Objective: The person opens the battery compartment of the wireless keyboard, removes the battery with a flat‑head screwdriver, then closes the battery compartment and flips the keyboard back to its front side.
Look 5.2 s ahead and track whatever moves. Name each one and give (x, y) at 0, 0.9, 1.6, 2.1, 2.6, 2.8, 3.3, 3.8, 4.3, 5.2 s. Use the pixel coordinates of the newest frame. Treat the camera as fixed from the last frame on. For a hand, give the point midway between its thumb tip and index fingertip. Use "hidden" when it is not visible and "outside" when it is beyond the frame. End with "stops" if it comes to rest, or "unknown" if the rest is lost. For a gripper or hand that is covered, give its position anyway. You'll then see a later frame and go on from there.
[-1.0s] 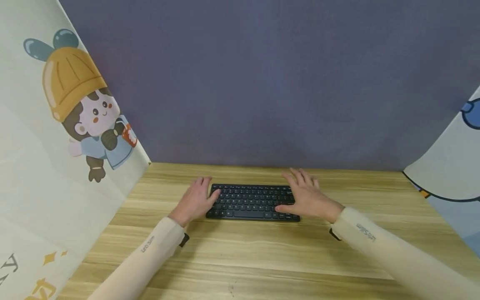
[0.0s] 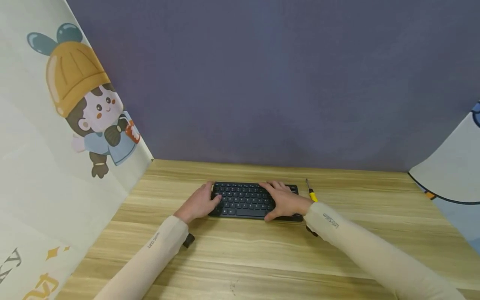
black wireless keyboard: (256, 201) (256, 199) (253, 193) (251, 188) (247, 181) (246, 179) (245, 177) (252, 175) (256, 175) (262, 176)
left hand: (219, 189) (220, 183) (217, 168) (216, 161) (217, 155) (218, 152) (227, 149) (241, 149) (248, 150) (253, 152)
right hand: (263, 202) (263, 201) (263, 196) (262, 193) (260, 190) (257, 190) (253, 190) (259, 181) (261, 172) (266, 162)

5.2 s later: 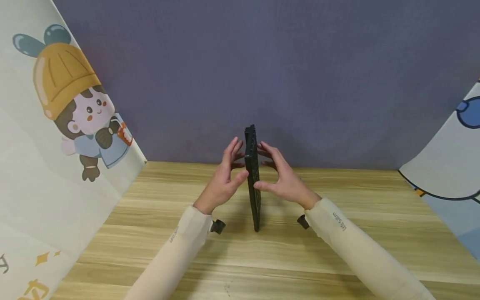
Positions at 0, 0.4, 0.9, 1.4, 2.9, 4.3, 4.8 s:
black wireless keyboard: (253, 176) (255, 176) (257, 176) (259, 176) (273, 176) (277, 185) (271, 189)
left hand: (245, 153) (248, 158) (252, 163) (257, 168) (270, 182) (257, 202) (249, 204)
right hand: (258, 163) (260, 160) (263, 156) (267, 152) (290, 145) (317, 164) (312, 170)

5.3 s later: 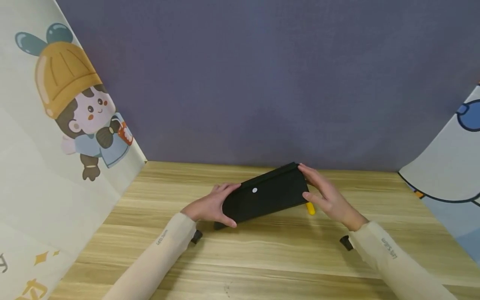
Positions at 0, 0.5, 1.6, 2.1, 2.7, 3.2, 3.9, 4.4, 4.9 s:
black wireless keyboard: (263, 196) (256, 201) (252, 207) stops
left hand: (241, 207) (235, 207) (234, 208) (235, 208) (224, 202) (221, 203) stops
right hand: (304, 181) (297, 190) (293, 206) (292, 208) (283, 195) (277, 193) stops

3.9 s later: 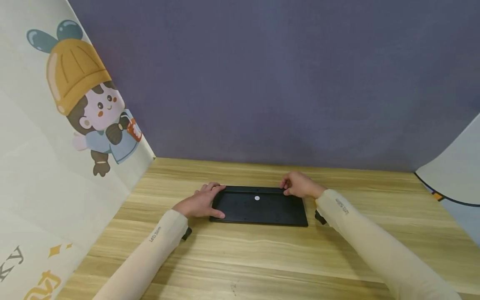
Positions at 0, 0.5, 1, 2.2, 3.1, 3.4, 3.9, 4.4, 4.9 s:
yellow-handled screwdriver: (318, 201) (318, 201) (318, 201) (318, 201) (317, 199) (316, 191) (321, 180) (302, 172) (296, 172)
right hand: (285, 192) (285, 192) (286, 193) (287, 181) (321, 202) (325, 196) (331, 176) (318, 169) (307, 172)

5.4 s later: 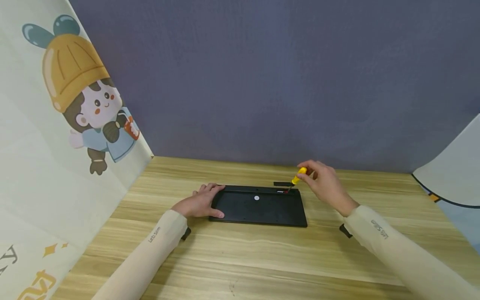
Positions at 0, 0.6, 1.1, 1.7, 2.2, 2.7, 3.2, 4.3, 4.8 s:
yellow-handled screwdriver: (297, 179) (307, 178) (309, 181) (315, 178) (316, 186) (312, 204) (315, 206) (312, 186) (312, 186)
right hand: (300, 173) (317, 173) (324, 179) (325, 175) (328, 190) (319, 213) (322, 215) (303, 206) (303, 212)

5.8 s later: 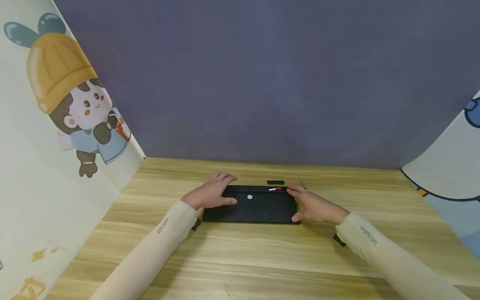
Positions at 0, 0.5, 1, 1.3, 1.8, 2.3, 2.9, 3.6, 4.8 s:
red and white battery: (275, 189) (275, 189) (279, 188) (280, 187) (279, 188) (280, 187) (270, 179) (232, 169) (216, 174)
left hand: (239, 191) (271, 194) (284, 195) (283, 194) (284, 191) (283, 190) (274, 184) (235, 172) (217, 174)

